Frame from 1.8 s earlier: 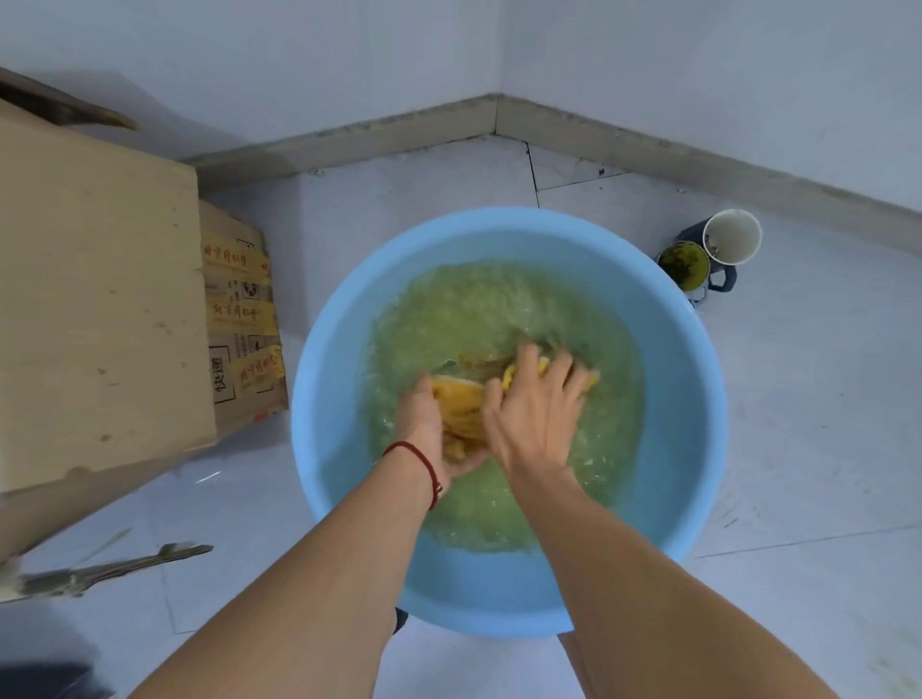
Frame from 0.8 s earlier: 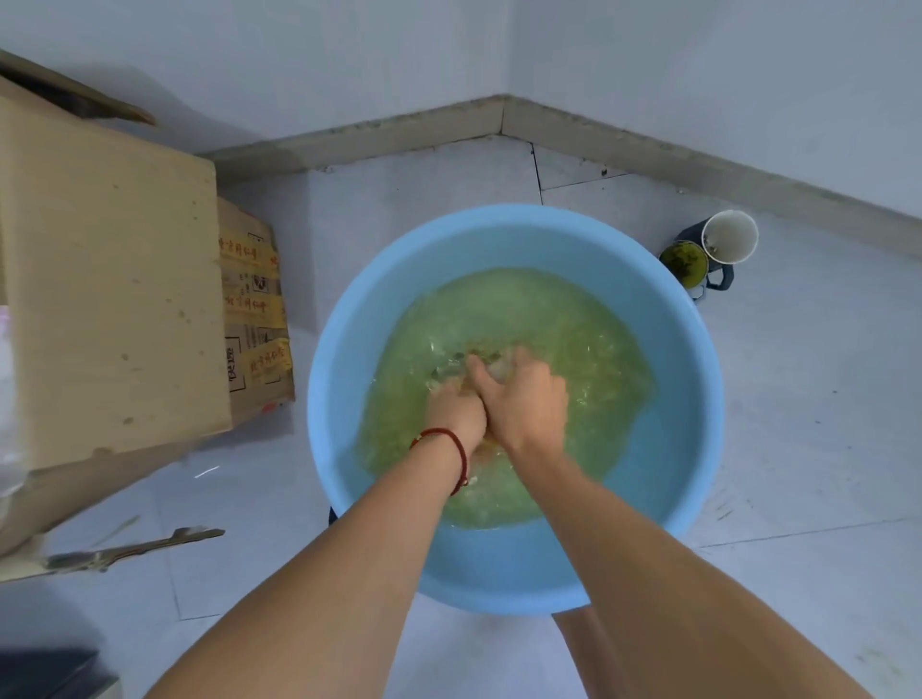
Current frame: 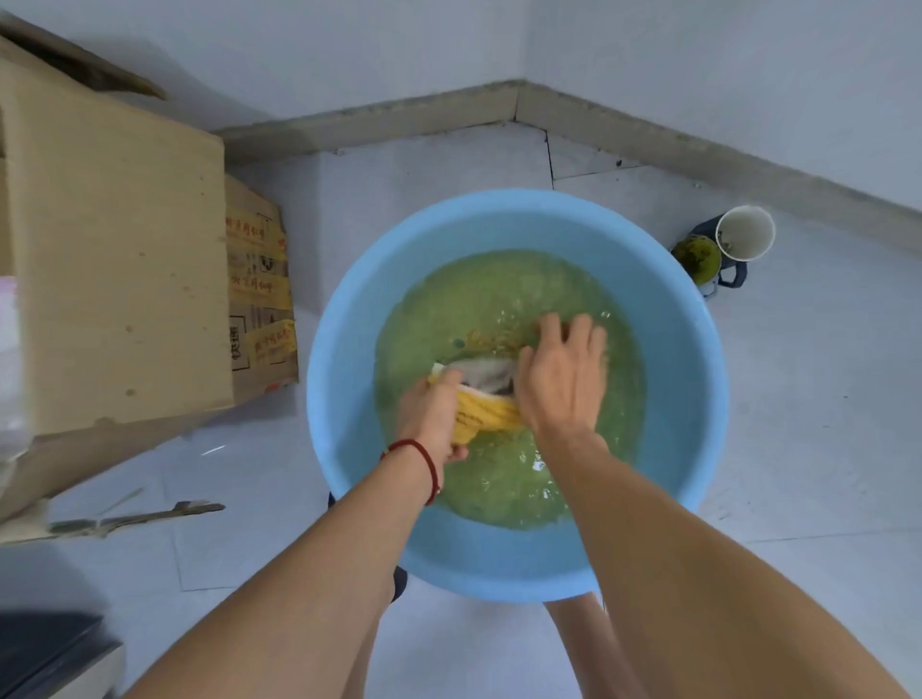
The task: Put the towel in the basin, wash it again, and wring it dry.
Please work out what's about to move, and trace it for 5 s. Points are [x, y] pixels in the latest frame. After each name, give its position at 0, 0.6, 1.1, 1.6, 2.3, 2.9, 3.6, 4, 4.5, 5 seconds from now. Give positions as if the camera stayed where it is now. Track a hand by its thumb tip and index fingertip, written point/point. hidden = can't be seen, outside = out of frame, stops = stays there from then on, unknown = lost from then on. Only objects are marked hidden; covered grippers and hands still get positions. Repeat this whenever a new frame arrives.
yellow and grey towel: [486, 401] [494, 417] [552, 425] [474, 404] [675, 461] [503, 436] [523, 424] [524, 428] [537, 471] [530, 431]
left hand: [458, 372]/[458, 390] [488, 364]/[499, 386] [622, 325]/[600, 402] [447, 352]/[475, 404] [572, 403]/[629, 388] [565, 534]/[548, 487] [466, 387]/[476, 394] [497, 504]/[501, 487] [483, 407]/[500, 419] [510, 527]/[493, 489]
right hand: [535, 352]/[546, 337] [514, 344]/[518, 364] [488, 490]/[523, 332] [512, 458]/[537, 402] [788, 269]/[570, 412] [575, 431]/[561, 400] [514, 483]/[521, 466] [530, 488]/[537, 411] [481, 581]/[485, 573] [554, 453]/[555, 422]

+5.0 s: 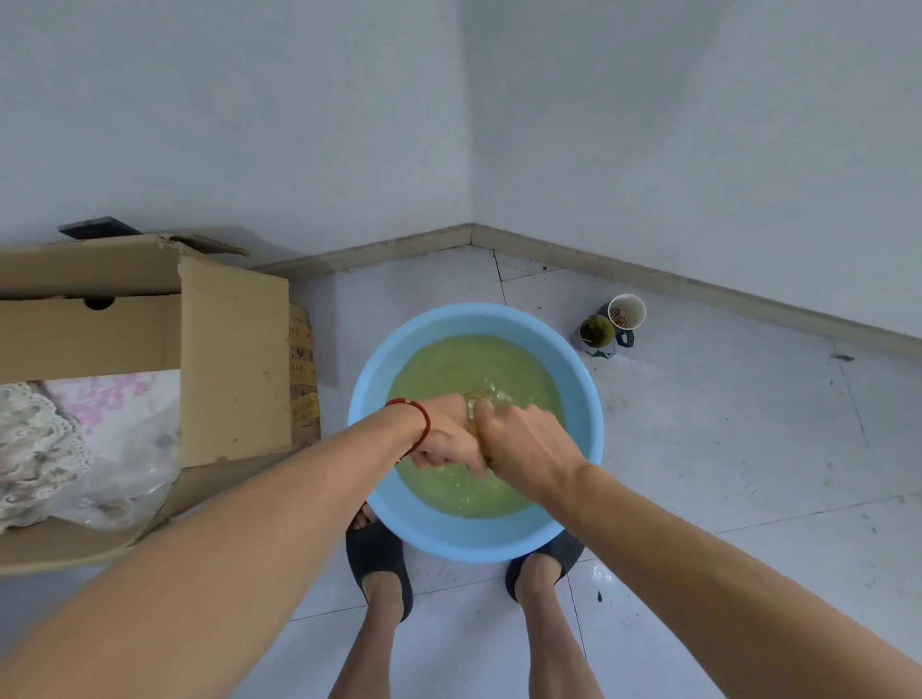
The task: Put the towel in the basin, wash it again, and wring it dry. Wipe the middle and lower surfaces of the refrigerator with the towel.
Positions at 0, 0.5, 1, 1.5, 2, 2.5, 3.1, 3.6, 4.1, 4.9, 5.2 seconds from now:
yellow and grey towel: [474, 424] [488, 475] [478, 439] [475, 446] [475, 406] hidden hidden hidden hidden hidden hidden
left hand: [469, 473]/[457, 447] [490, 407]/[492, 423] [442, 435]/[455, 437] [469, 471]/[468, 470] [483, 499]/[472, 423] unknown
right hand: [487, 434]/[487, 420] [461, 512]/[448, 502] [483, 445]/[476, 438] [496, 425]/[477, 402] [492, 448]/[513, 354] unknown

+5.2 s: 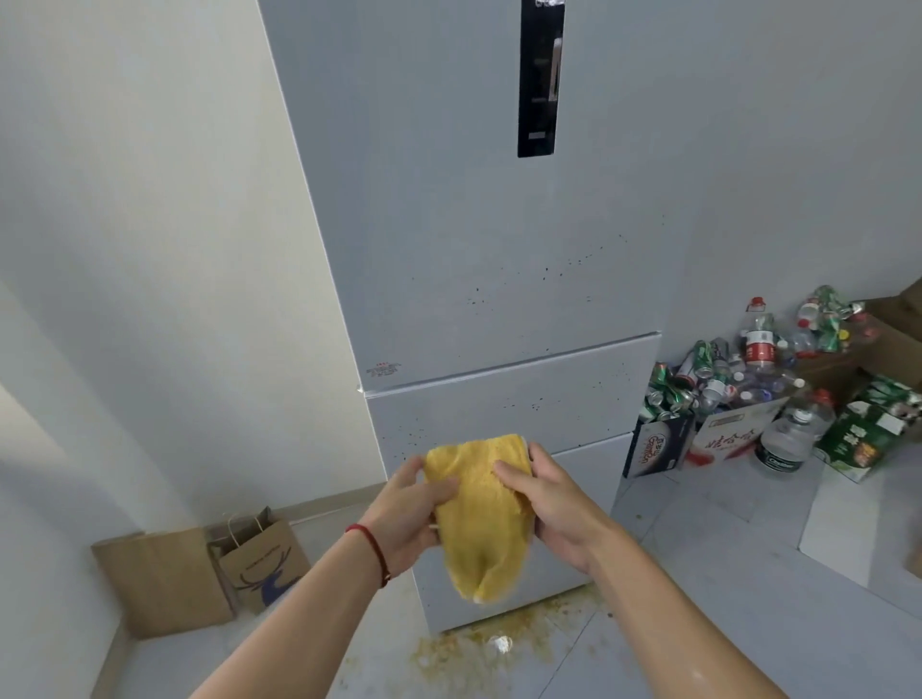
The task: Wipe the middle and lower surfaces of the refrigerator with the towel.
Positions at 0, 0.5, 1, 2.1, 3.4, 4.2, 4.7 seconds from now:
yellow and grey towel: [481, 512] [502, 515] [518, 477] [433, 199] [658, 168] [685, 196] [527, 256]
left hand: [455, 477]/[452, 462] [483, 471]/[454, 460] [474, 443]/[482, 435] [297, 258]/[297, 224] [500, 208]/[521, 157] [439, 221]/[453, 184] [425, 254]/[433, 218]
right hand: [494, 462]/[492, 454] [526, 481]/[541, 464] [546, 453]/[556, 460] [381, 221]/[420, 172] [614, 185]/[668, 130] [674, 184]/[722, 171] [498, 288]/[509, 226]

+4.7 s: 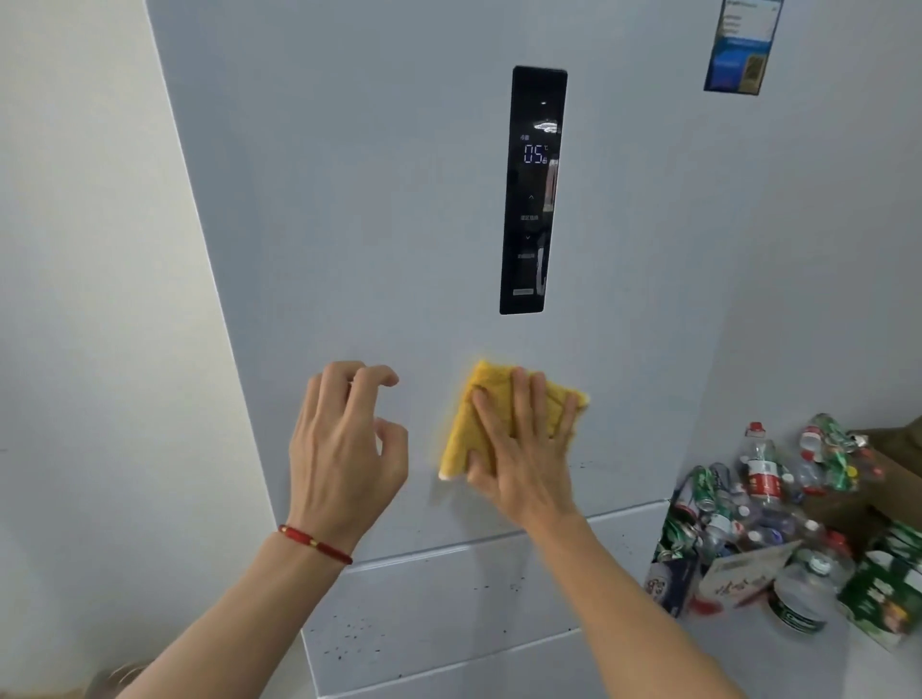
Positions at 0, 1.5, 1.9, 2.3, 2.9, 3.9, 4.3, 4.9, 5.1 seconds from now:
yellow and grey towel: [507, 415] [468, 468] [347, 497] [482, 493] [308, 536] [649, 462] [569, 487] [527, 416] [692, 362]
left hand: [371, 425]/[386, 383] [219, 491]/[233, 468] [194, 503]/[212, 482] [231, 507]/[246, 487] [181, 514]/[193, 498] [391, 520]/[411, 499] [446, 496]/[470, 473] [427, 493]/[448, 471] [368, 512]/[386, 485]
right hand: [470, 448]/[486, 382] [437, 486]/[465, 432] [307, 497]/[379, 472] [451, 498]/[513, 464] [274, 536]/[344, 523] [660, 452]/[692, 465] [568, 476]/[611, 482] [503, 442]/[514, 382] [683, 355]/[738, 344]

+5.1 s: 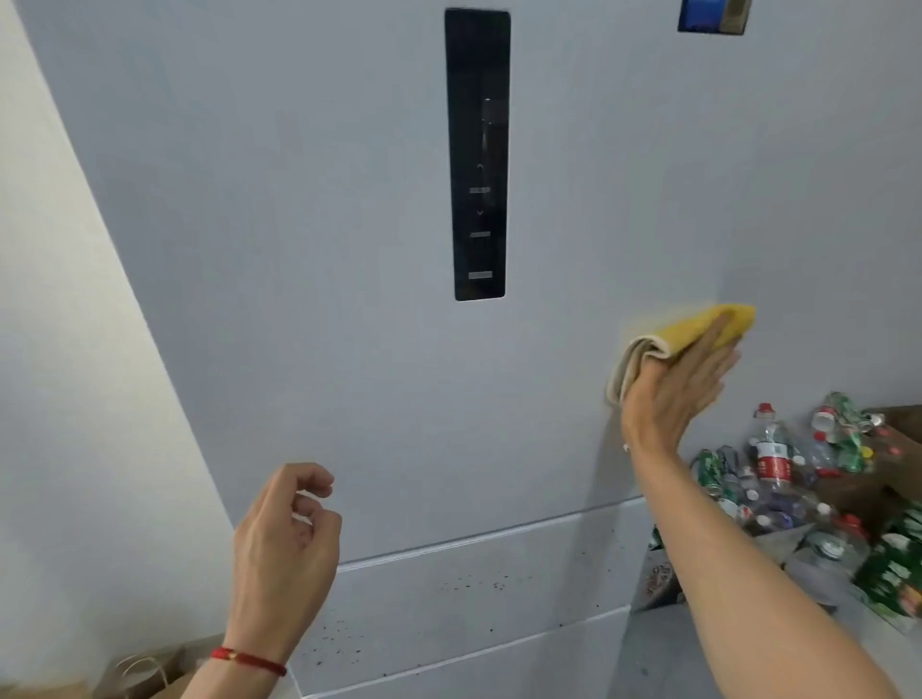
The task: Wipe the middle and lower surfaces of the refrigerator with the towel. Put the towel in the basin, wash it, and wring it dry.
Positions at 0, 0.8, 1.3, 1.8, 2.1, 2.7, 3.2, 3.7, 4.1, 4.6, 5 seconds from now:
yellow and grey towel: [674, 346] [608, 418] [431, 506] [8, 668] outside hidden hidden hidden hidden hidden hidden
left hand: [315, 519]/[332, 491] [194, 540]/[174, 501] [131, 590]/[117, 550] outside outside unknown
right hand: [662, 339]/[725, 325] [592, 415]/[649, 392] [414, 494]/[464, 517] [56, 655]/[34, 643] outside unknown

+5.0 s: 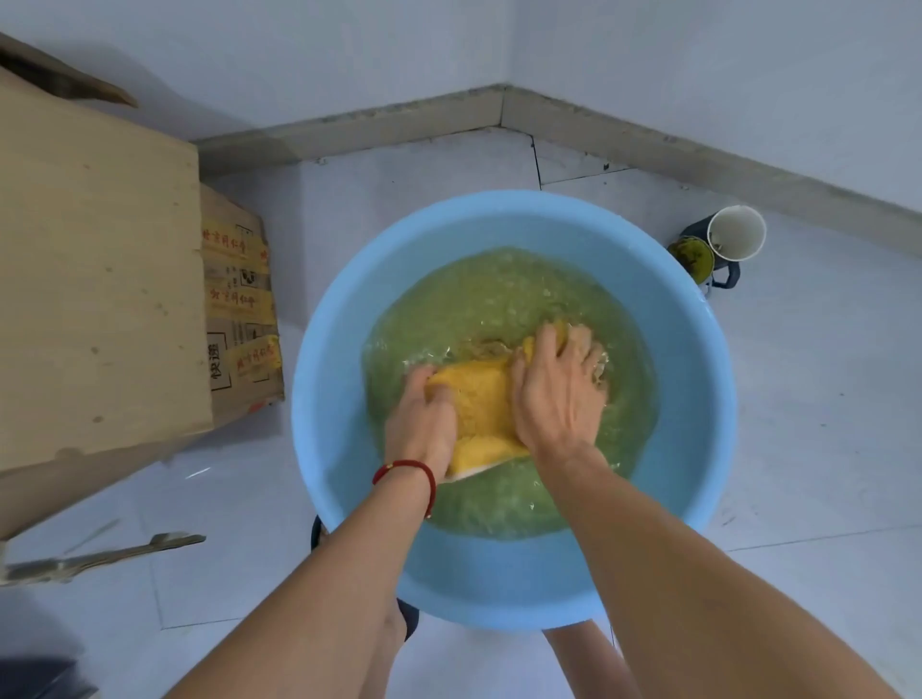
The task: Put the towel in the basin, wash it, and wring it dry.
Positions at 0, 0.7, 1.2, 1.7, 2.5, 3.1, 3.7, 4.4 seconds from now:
yellow and grey towel: [483, 412] [487, 412] [486, 413] [474, 383] [587, 479] [494, 485] [731, 562] [534, 465]
left hand: [448, 381]/[447, 365] [449, 389]/[442, 382] [463, 384]/[480, 399] [456, 369]/[476, 391] [654, 432]/[660, 425] [520, 556]/[533, 424] [654, 571]/[681, 481] [475, 522]/[492, 522]
right hand: [528, 346]/[547, 340] [525, 343]/[547, 338] [473, 351]/[495, 378] [475, 371]/[462, 370] [524, 541]/[569, 346] [530, 515]/[533, 442] outside/[794, 472] [545, 500]/[543, 445]

